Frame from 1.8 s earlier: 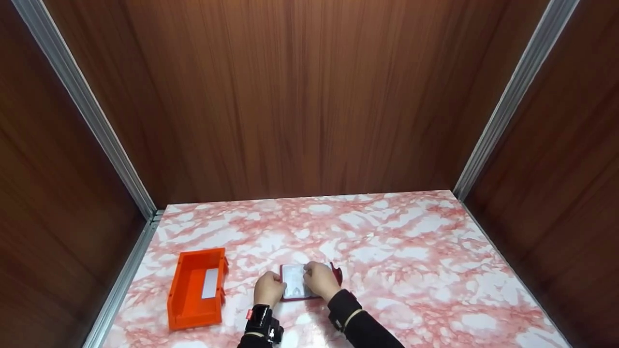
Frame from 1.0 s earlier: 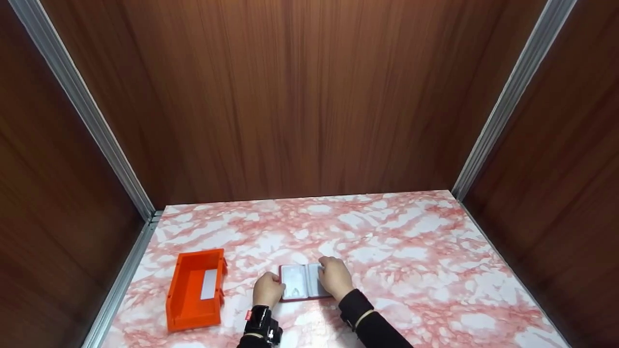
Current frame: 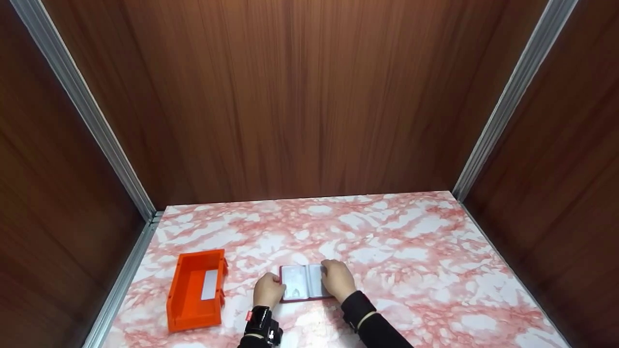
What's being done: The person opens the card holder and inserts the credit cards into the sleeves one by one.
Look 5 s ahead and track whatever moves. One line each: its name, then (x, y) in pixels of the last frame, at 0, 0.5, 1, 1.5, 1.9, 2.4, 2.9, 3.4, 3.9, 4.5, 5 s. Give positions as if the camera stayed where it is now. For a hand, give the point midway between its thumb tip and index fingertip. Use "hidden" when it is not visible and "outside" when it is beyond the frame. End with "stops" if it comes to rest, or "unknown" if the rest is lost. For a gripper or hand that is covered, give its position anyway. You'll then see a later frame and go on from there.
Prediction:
right hand: (328, 265) (328, 267) (325, 269) (320, 271) (313, 274) (306, 276) (305, 277) (306, 277) (305, 277) (305, 277) (307, 273)

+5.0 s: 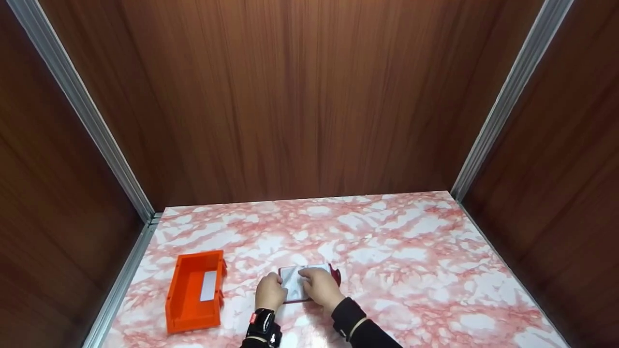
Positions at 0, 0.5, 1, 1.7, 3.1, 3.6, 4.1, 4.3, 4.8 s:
left hand: (288, 283) (287, 283) (288, 283) (287, 283) (287, 283) (283, 272) (268, 259) (260, 255) (238, 251)
right hand: (306, 273) (316, 269) (325, 267) (331, 269) (336, 274) stops

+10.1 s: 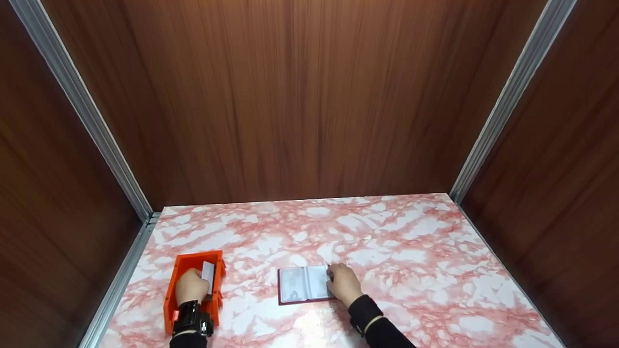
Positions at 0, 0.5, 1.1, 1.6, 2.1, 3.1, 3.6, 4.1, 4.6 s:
white card with black stripe: (207, 277) (205, 271) (207, 258) (225, 251) (244, 256) (275, 269) (291, 270) (300, 272) (302, 273)
left hand: (207, 277) (201, 268) (203, 253) (222, 248) (242, 253) (273, 266) (288, 268) (297, 271) (300, 273)
right hand: (335, 275) (335, 275) (334, 275) (334, 274) (334, 275) (325, 266) (316, 262) stops

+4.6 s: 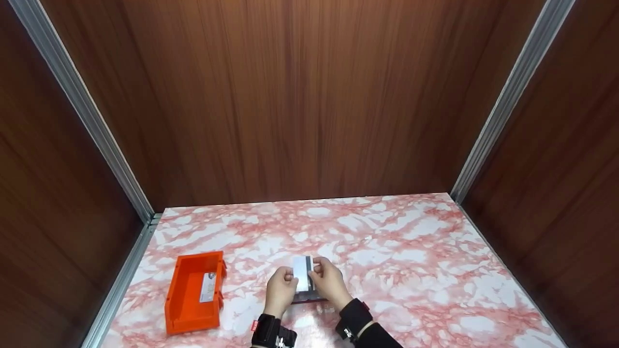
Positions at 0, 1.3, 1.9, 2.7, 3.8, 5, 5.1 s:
white card with black stripe: (303, 274) (315, 272) (317, 275) (312, 280) (310, 280) (304, 283) (302, 283)
left hand: (300, 273) (287, 273) (284, 278) stops
right hand: (315, 263) (328, 262) (330, 265) (325, 269) (322, 270) stops

